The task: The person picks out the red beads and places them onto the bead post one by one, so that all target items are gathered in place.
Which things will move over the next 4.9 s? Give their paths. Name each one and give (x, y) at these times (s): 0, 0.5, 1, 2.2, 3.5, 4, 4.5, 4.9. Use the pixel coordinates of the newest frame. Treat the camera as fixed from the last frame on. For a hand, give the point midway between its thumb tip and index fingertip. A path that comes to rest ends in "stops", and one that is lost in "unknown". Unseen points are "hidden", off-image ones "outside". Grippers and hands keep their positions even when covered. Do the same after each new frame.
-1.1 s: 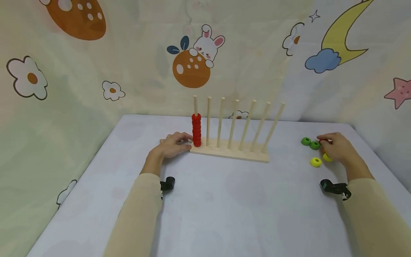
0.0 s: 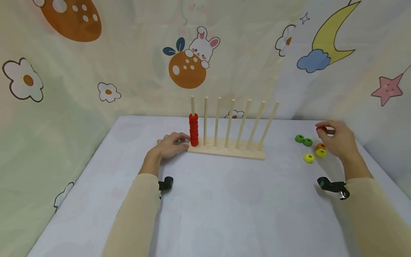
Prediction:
red wooden bead: (322, 129) (312, 130) (306, 130) (277, 130) (241, 121) (223, 117) (211, 115) (200, 107)
right hand: (321, 127) (311, 129) (306, 131) (274, 132) (238, 123) (222, 119) (208, 117) (199, 109)

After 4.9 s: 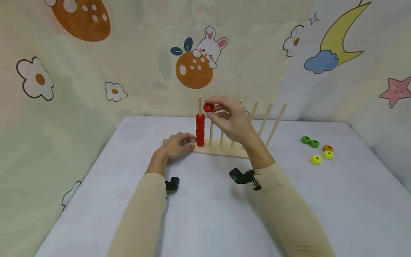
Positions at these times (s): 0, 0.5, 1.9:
red wooden bead: (209, 107) (201, 93) (202, 111)
right hand: (207, 109) (202, 95) (218, 128)

